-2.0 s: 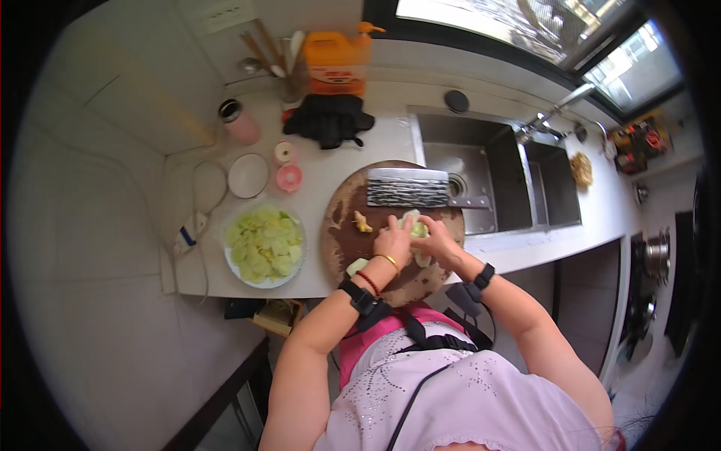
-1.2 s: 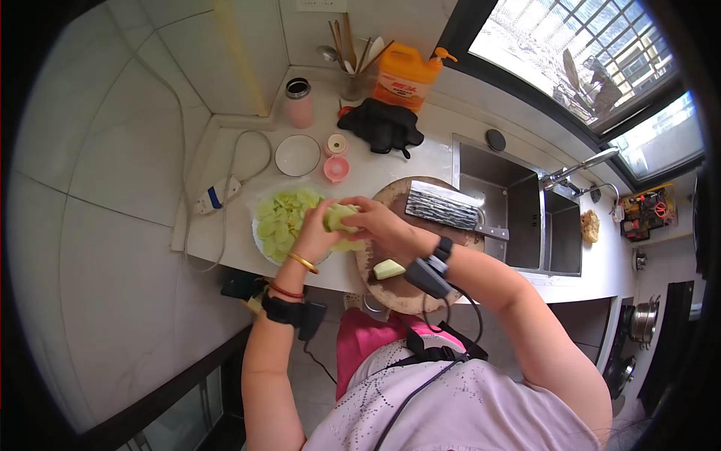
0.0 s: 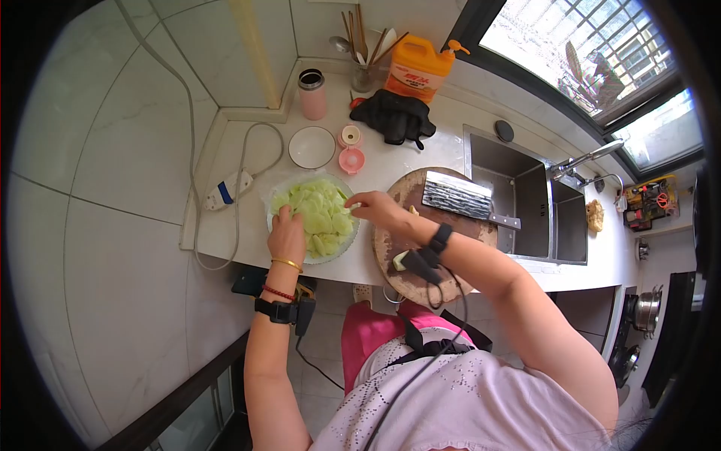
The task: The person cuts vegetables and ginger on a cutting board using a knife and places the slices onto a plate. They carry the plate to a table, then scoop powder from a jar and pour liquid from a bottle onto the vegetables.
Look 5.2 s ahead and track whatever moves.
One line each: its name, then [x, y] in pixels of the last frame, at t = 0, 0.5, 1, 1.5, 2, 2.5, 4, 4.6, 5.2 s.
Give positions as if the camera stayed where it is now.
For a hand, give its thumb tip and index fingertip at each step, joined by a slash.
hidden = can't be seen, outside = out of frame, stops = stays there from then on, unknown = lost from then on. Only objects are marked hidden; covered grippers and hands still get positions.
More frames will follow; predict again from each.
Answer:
cleaver with patterned blade: [466, 200] [466, 200] [466, 200] [466, 200] [466, 200] [466, 200] [435, 272] stops
left hand: [296, 229]/[300, 215] [304, 235]/[307, 218] [302, 256]/[291, 252] [303, 246]/[300, 242] [290, 252]/[285, 253] [316, 261]/[315, 258] [406, 278]/[414, 267] stops
right hand: [354, 214]/[347, 206] [463, 243]/[458, 238] [466, 253]/[468, 247] [456, 244]/[461, 240] [333, 225]/[335, 225] [428, 212]/[426, 207] [476, 289]/[469, 275] [475, 294]/[468, 279] [475, 295]/[469, 281]

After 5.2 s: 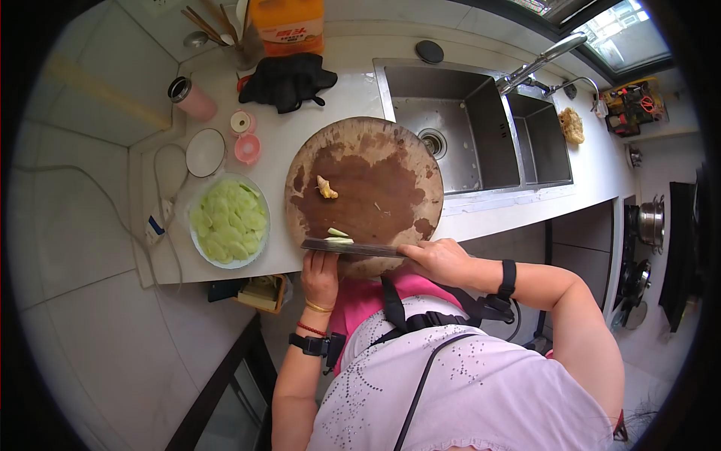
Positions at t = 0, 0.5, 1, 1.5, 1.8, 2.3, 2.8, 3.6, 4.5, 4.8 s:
right hand: [413, 264]/[402, 249] [406, 262]/[398, 250] [406, 263]/[397, 251] [418, 267]/[411, 255] [407, 268]/[402, 256] [410, 266]/[404, 253] [397, 271]/[392, 258] [410, 272]/[408, 259] [409, 275]/[410, 264] [404, 276]/[404, 265]

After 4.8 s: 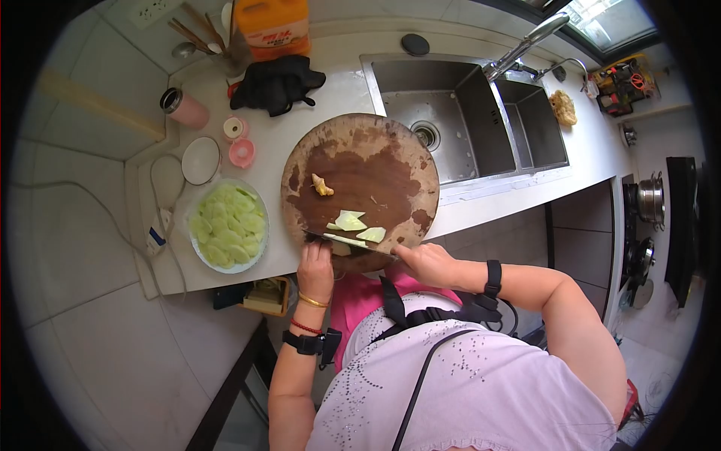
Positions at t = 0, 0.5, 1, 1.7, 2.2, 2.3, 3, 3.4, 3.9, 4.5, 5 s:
cleaver with patterned blade: [360, 247] [362, 248] [363, 249] [358, 237] [276, 238] [263, 236] [335, 184] [429, 224] [421, 243] [401, 228] [254, 223]
bunch of pale green vegetable slices: [354, 223] [354, 223] [354, 223] [354, 223] [354, 223] [354, 223] [354, 223] [362, 226] [363, 223] [352, 211] [208, 216]
left hand: [330, 251]/[328, 243] [329, 249]/[328, 245] [328, 250]/[327, 245] [298, 252]/[297, 247] [264, 258]/[260, 244] [245, 246]/[242, 235] [235, 237]/[234, 233] [340, 222]/[347, 207] [351, 234]/[347, 214] [349, 216]/[340, 194] [211, 221]/[203, 217]
right hand: [404, 267]/[404, 257] [405, 270]/[404, 259] [404, 269]/[402, 256] [410, 258]/[408, 245] [319, 242]/[303, 227] [298, 238]/[278, 226] [381, 207]/[383, 206] [460, 244]/[459, 250] [450, 263]/[447, 266] [429, 253]/[427, 257] [288, 239]/[297, 241]

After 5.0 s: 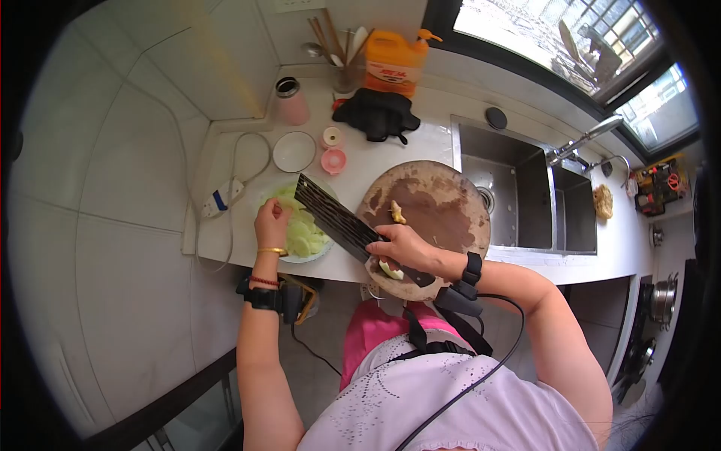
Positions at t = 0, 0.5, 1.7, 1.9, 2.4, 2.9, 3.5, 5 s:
cleaver with patterned blade: [344, 223] [345, 215] [425, 228] [427, 228] [440, 229] [448, 233] [443, 236] [417, 276]
left hand: [290, 209]/[282, 202] [278, 212]/[280, 202] [260, 188]/[254, 194] [260, 187]/[255, 192] [260, 187]/[256, 187] [258, 193]/[256, 194] [261, 192]/[255, 191] [376, 279]/[383, 268]
right hand: [370, 247]/[374, 250] [373, 244]/[381, 239] [451, 262]/[453, 266] [454, 265]/[457, 270] [465, 265]/[464, 267] [471, 268]/[469, 270] [466, 272]/[469, 276] [448, 305]/[447, 289]

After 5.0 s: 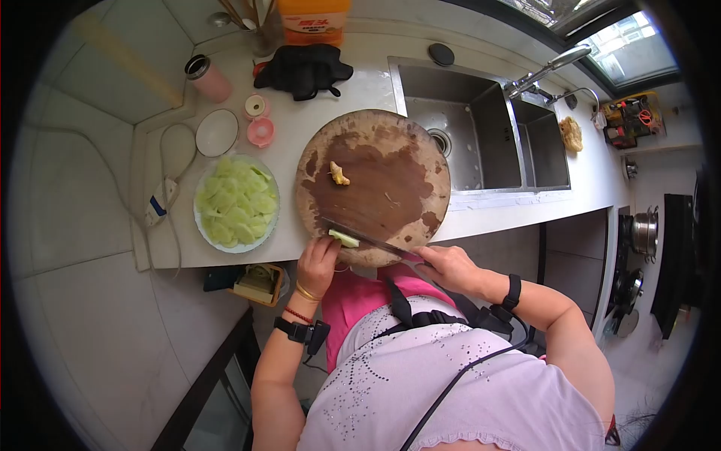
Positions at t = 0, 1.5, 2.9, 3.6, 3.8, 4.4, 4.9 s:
cleaver with patterned blade: [377, 242] [371, 244] [371, 251] [387, 232] [380, 236] [376, 241] [372, 244]
pale green vegetable chunk: [342, 238] [346, 235] [346, 238] [330, 226] [336, 222] [344, 229] [342, 229]
left hand: [333, 254]/[337, 241] [336, 242]/[336, 234] [335, 241]/[336, 235] [332, 235]/[328, 229] [342, 234]/[337, 230] stops
right hand: [419, 270]/[415, 252] [413, 275]/[409, 261] [415, 285]/[412, 267] [419, 264]/[422, 251] [411, 264]/[414, 252] [417, 272]/[421, 261] [410, 277]/[410, 266]

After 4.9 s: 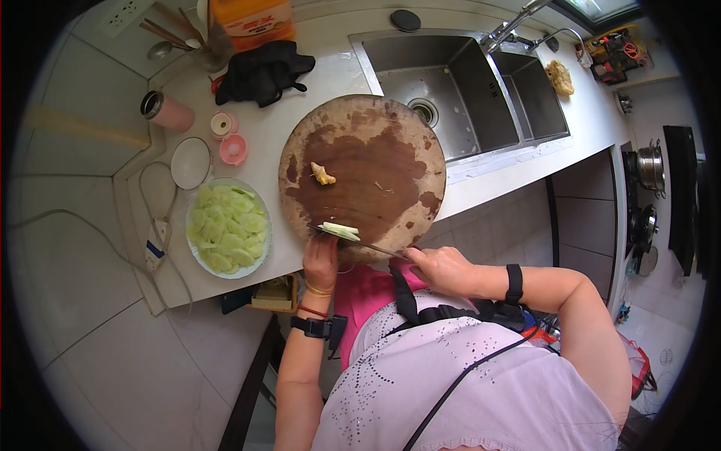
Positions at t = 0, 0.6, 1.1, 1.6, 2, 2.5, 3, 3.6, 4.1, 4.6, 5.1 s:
cleaver with patterned blade: [367, 244] [366, 237] [335, 238] [281, 229] [297, 215] [382, 135] [404, 143] [398, 135] [399, 138] [398, 140] [402, 132]
few thin green vegetable slices: [342, 229] [339, 223] [305, 232] hidden hidden hidden hidden hidden hidden hidden hidden
thin pale green vegetable strip: hidden hidden hidden [334, 242] [334, 242] [334, 242] [256, 235] hidden hidden hidden hidden
left hand: [332, 239]/[332, 236] [330, 241]/[327, 238] [229, 239]/[226, 234] [251, 227]/[247, 218] [206, 230]/[205, 225] [306, 244]/[310, 234] [252, 243]/[250, 239] [203, 254]/[201, 245] unknown
right hand: [414, 270]/[412, 258] [407, 262]/[407, 248] [397, 239]/[381, 225] [335, 223]/[316, 208] [356, 216]/[341, 196] [424, 170]/[424, 148] [439, 180]/[441, 161] [436, 171]/[436, 153] [438, 173]/[437, 155] [438, 174]/[437, 156] [443, 167]/[437, 150]

